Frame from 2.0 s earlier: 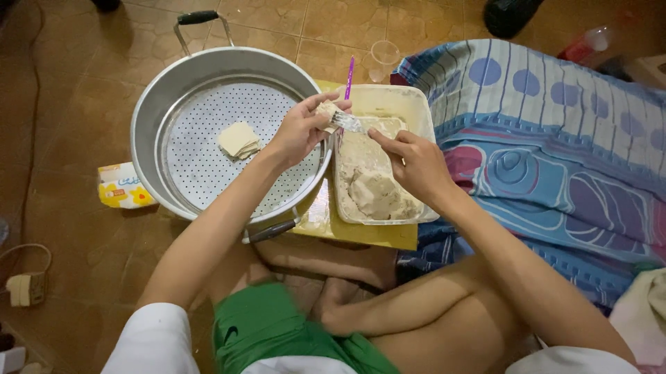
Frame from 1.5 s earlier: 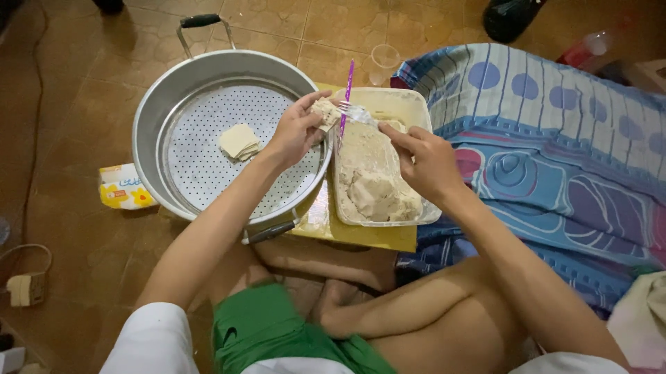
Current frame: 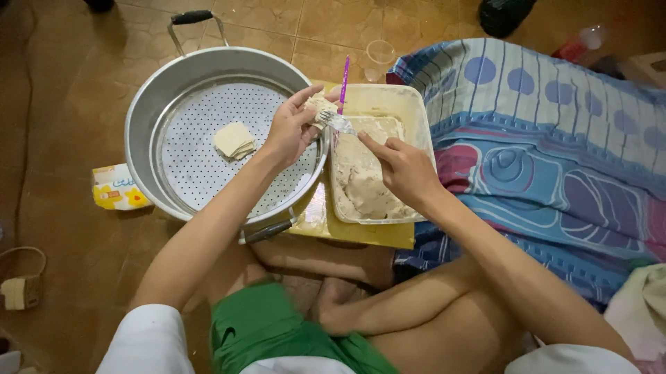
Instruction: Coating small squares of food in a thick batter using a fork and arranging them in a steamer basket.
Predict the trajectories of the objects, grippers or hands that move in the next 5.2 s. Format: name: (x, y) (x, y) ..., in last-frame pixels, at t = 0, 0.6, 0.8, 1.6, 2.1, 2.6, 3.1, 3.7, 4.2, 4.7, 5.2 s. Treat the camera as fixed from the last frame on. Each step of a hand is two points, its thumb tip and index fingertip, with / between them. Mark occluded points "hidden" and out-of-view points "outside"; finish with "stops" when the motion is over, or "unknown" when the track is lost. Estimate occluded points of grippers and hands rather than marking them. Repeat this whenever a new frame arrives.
metal fork: (347, 128) (352, 125) (356, 124) (344, 129) (347, 123) (338, 134) (342, 128) (351, 120) (338, 132) (371, 121) (385, 166)
left hand: (318, 112)/(323, 86) (318, 112)/(326, 89) (323, 109)/(327, 95) (316, 107)/(325, 92) (315, 101)/(313, 91) (311, 106)/(313, 87) (311, 105)/(319, 82) (307, 82)/(322, 91) (300, 86)/(326, 105) (313, 91)/(326, 105) (328, 99)/(331, 103)
right hand: (381, 153)/(359, 133) (391, 146)/(365, 128) (398, 140)/(369, 128) (380, 153)/(354, 137) (388, 143)/(359, 126) (373, 157)/(348, 140) (382, 152)/(351, 133) (384, 143)/(360, 125) (372, 157)/(347, 137) (401, 140)/(381, 126) (429, 170)/(395, 168)

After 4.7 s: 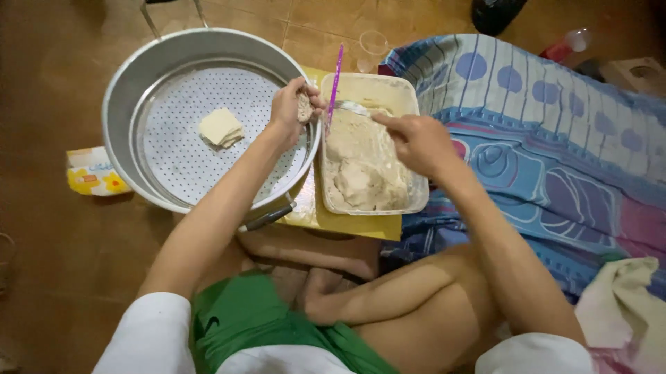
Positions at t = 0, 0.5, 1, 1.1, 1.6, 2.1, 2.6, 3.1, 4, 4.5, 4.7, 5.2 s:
metal fork: (362, 111) (375, 158) (362, 155) (360, 155) (372, 129) (347, 120) (360, 112) (360, 112) (355, 117) (354, 118) (358, 112) (348, 121)
batter-coated food square: (303, 107) (306, 108) (307, 109) (307, 109) (309, 104) (323, 107) (324, 100) (324, 103) (326, 106) (325, 101) (326, 103) (318, 114)
left hand: (303, 78)/(316, 94) (318, 87)/(322, 92) (317, 88)/(326, 90) (317, 88)/(325, 89) (318, 80)/(329, 86) (323, 90)/(340, 82) (322, 98)/(330, 69) (325, 102)/(335, 70) (326, 104)/(337, 69) (323, 100)/(329, 64) (323, 100)/(330, 65) (312, 77)/(341, 92)
right hand: (392, 132)/(372, 117) (418, 162)/(384, 160) (390, 168)/(369, 159) (389, 167)/(367, 158) (404, 145)/(381, 135) (379, 142)/(356, 124) (393, 133)/(371, 118) (396, 132)/(369, 113) (392, 138)/(365, 123) (392, 141)/(364, 124) (392, 137)/(367, 118) (385, 143)/(357, 126)

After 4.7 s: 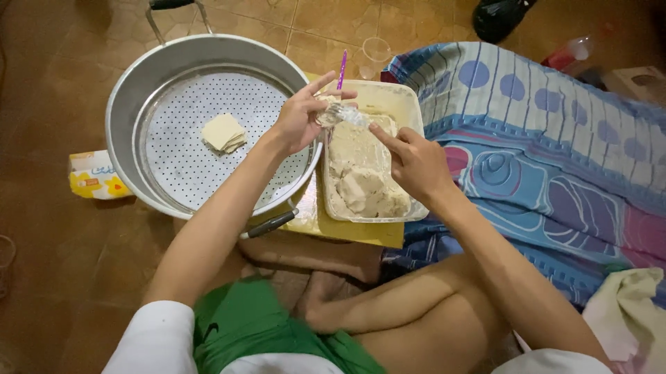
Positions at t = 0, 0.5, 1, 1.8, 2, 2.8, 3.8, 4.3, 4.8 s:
metal fork: (360, 121) (350, 129) (347, 134) (346, 135) (355, 121) (351, 118) (354, 111) (365, 110) (356, 122)
batter-coated food square: (328, 110) (320, 122) (318, 130) (318, 127) (323, 111) (317, 102) (315, 98) (329, 102) (317, 111)
left hand: (325, 107)/(333, 73) (315, 85)/(343, 99) (311, 76)/(346, 124) (311, 74)/(342, 117) (325, 90)/(343, 84) (315, 93)/(324, 70) (310, 77)/(330, 70) (320, 79)/(343, 79) (313, 81)/(330, 89)
right hand: (394, 146)/(369, 126) (387, 151)/(359, 134) (390, 151)/(358, 137) (388, 151)/(356, 138) (397, 141)/(364, 127) (385, 146)/(361, 127) (391, 141)/(364, 115) (409, 137)/(377, 117) (394, 145)/(366, 130)

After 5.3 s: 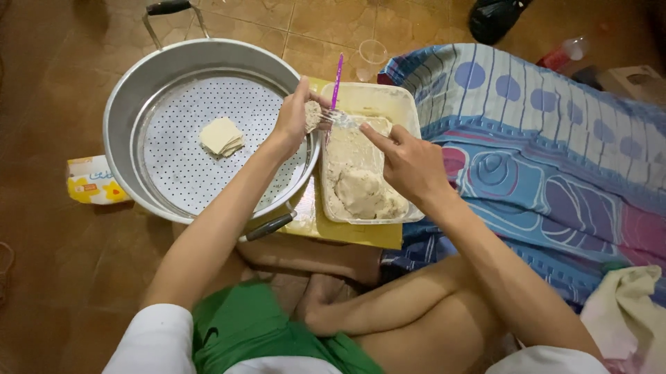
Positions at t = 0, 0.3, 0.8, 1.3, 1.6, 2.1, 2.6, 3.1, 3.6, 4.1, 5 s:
batter-coated food square: (311, 115) (315, 117) (315, 118) (314, 109) (322, 102) (315, 108) (316, 110) (320, 99) (315, 101) stops
left hand: (302, 76)/(329, 103) (306, 78)/(333, 105) (303, 75)/(332, 105) (305, 78)/(331, 89) (316, 89)/(336, 83) (313, 94)/(323, 91) (311, 92)/(325, 92) (311, 87)/(327, 71) (306, 82)/(318, 76) (304, 83)/(313, 75) (309, 80)/(321, 69)
right hand: (392, 148)/(360, 127) (392, 148)/(361, 131) (385, 152)/(356, 132) (384, 147)/(354, 129) (397, 140)/(368, 121) (388, 145)/(359, 129) (393, 146)/(364, 131) (395, 140)/(369, 122) (390, 140)/(364, 121) (376, 153)/(352, 132) (386, 148)/(361, 126)

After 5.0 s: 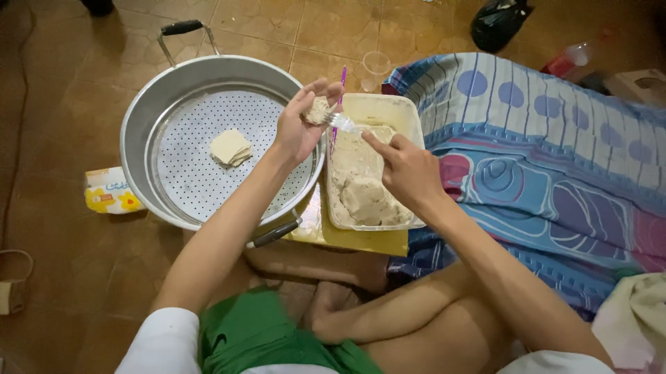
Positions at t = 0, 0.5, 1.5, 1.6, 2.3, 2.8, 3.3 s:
metal fork: (353, 129) (397, 163) (371, 159) (371, 168) (370, 170) (368, 164) (376, 159)
batter-coated food square: (317, 110) (320, 114) (323, 121) stops
left hand: (313, 92)/(325, 81) (328, 117)/(333, 97) (332, 118)/(339, 110) (333, 119)/(339, 111) (329, 112)/(337, 105) (330, 111)/(338, 106) (331, 107)/(338, 105)
right hand: (389, 156)/(363, 134) (431, 166)/(404, 161) (410, 177)/(380, 162) (412, 176)/(381, 170) (411, 178)/(382, 172) (408, 182)/(377, 166) (413, 173)/(388, 163)

